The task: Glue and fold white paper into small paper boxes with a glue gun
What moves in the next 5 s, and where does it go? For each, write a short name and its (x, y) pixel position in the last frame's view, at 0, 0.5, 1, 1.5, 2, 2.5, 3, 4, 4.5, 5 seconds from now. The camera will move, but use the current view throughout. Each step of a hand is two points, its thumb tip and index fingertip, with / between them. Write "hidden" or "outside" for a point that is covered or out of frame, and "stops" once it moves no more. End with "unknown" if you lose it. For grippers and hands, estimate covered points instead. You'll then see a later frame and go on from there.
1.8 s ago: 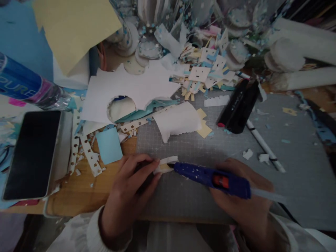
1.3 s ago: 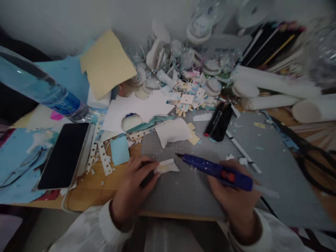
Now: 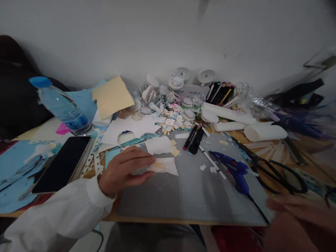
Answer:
small white paper with yellow strip attached: (163, 166) (165, 156) (167, 163) (163, 163) stops
left hand: (153, 170)/(159, 162) (158, 163)/(162, 155) (160, 171)/(164, 158) (161, 168)/(162, 162) (160, 166)/(160, 162) (161, 166)/(159, 164) (162, 168)/(159, 163) (160, 161)/(164, 159) (161, 160)/(165, 160) (159, 159)/(166, 162)
right hand: (274, 209)/(261, 201) (172, 169)/(169, 171) (173, 164)/(176, 171) (168, 165)/(171, 172) (166, 167)/(168, 168) (167, 166)/(169, 165) (166, 170)/(168, 169) (168, 171)/(166, 169) (168, 174)/(163, 174) (168, 174)/(165, 178)

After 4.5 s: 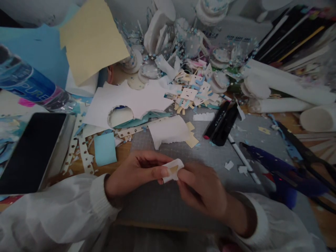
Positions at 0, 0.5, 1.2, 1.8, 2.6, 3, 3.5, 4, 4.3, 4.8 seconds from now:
small white paper with yellow strip attached: (173, 170) (175, 170) (175, 167) (175, 171) (175, 173) (175, 166) (173, 165) (171, 163) (172, 164) (171, 160)
left hand: (174, 172)/(178, 164) (171, 169)/(181, 169) (172, 180)/(181, 167) (168, 163)/(177, 164) (169, 171)/(182, 165) (166, 169)/(176, 152) (168, 169)/(173, 168) (165, 167)/(171, 165) (166, 170)/(173, 166) (164, 164)/(171, 163)
right hand: (181, 181)/(174, 182) (182, 183)/(177, 188) (184, 183)/(173, 181) (197, 190)/(187, 192) (182, 176)/(180, 173) (182, 171)/(185, 172) (180, 169)/(178, 169) (179, 168)/(177, 168) (179, 166)/(178, 167) (181, 165)/(178, 160)

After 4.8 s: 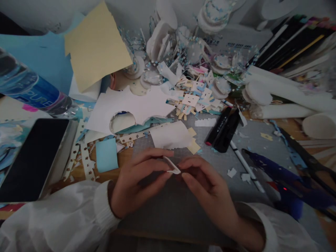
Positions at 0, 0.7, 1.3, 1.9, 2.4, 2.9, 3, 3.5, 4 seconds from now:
small white paper with yellow strip attached: (174, 168) (177, 170) (183, 172) (177, 180) (183, 228) (162, 187) (163, 184) (162, 191) (162, 191)
left hand: (167, 173)/(174, 172) (171, 178)/(178, 177) (176, 186)/(175, 174) (173, 176)/(173, 179) (170, 235)/(168, 230) (160, 188)/(158, 187) (160, 182)/(162, 181) (154, 192)/(170, 184) (152, 182)/(165, 190)
right hand: (184, 174)/(182, 169) (181, 174)/(179, 171) (189, 170)/(189, 171) (186, 174)/(184, 175) (200, 247)/(195, 231) unknown

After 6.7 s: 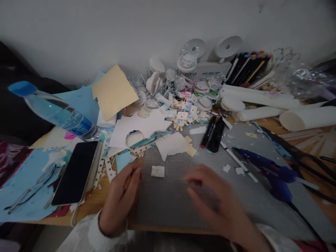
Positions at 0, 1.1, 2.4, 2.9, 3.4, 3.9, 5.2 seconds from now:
small white paper with yellow strip attached: (158, 171) (177, 177) (177, 167) (179, 168) (174, 175) (174, 173) hidden
left hand: (141, 170)/(142, 178) (172, 189)/(172, 193) (173, 167)/(172, 180) (178, 171)/(177, 181) (179, 170)/(174, 179) (180, 167)/(174, 177) unknown

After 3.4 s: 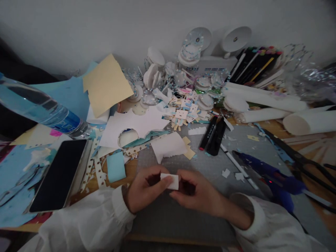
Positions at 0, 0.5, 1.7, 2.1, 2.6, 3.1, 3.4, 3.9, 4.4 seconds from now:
small white paper with yellow strip attached: (170, 181) (170, 181) hidden hidden hidden (171, 169) (178, 176) (179, 182) (175, 179)

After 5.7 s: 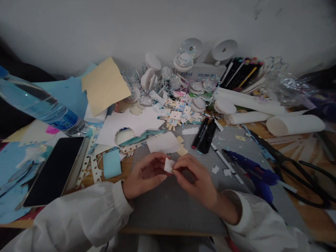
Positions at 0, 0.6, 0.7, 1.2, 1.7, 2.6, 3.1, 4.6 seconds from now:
small white paper with yellow strip attached: (170, 166) (168, 169) (169, 169) (163, 167) (157, 162) (150, 129) (156, 131) (153, 129)
larger torn white paper piece: (163, 143) (163, 143) (163, 143) (163, 143) (163, 143) (196, 164) (194, 190) (139, 183)
small yellow paper strip: (183, 151) (183, 151) (183, 151) (183, 151) (183, 151) (183, 151) (183, 151) (199, 153)
left hand: (168, 177)/(171, 159) (169, 178)/(171, 164) (169, 178)/(170, 164) (163, 166)/(163, 160) (157, 161)/(159, 157) (149, 129)/(149, 127) (152, 138)/(157, 126) (124, 180)/(127, 175)
right hand: (175, 171)/(174, 172) (175, 177)/(174, 179) (174, 177)/(172, 178) (186, 164)/(180, 159) (179, 156)/(174, 146) (223, 170)/(216, 162) (226, 196)/(212, 193) (205, 159)/(205, 159)

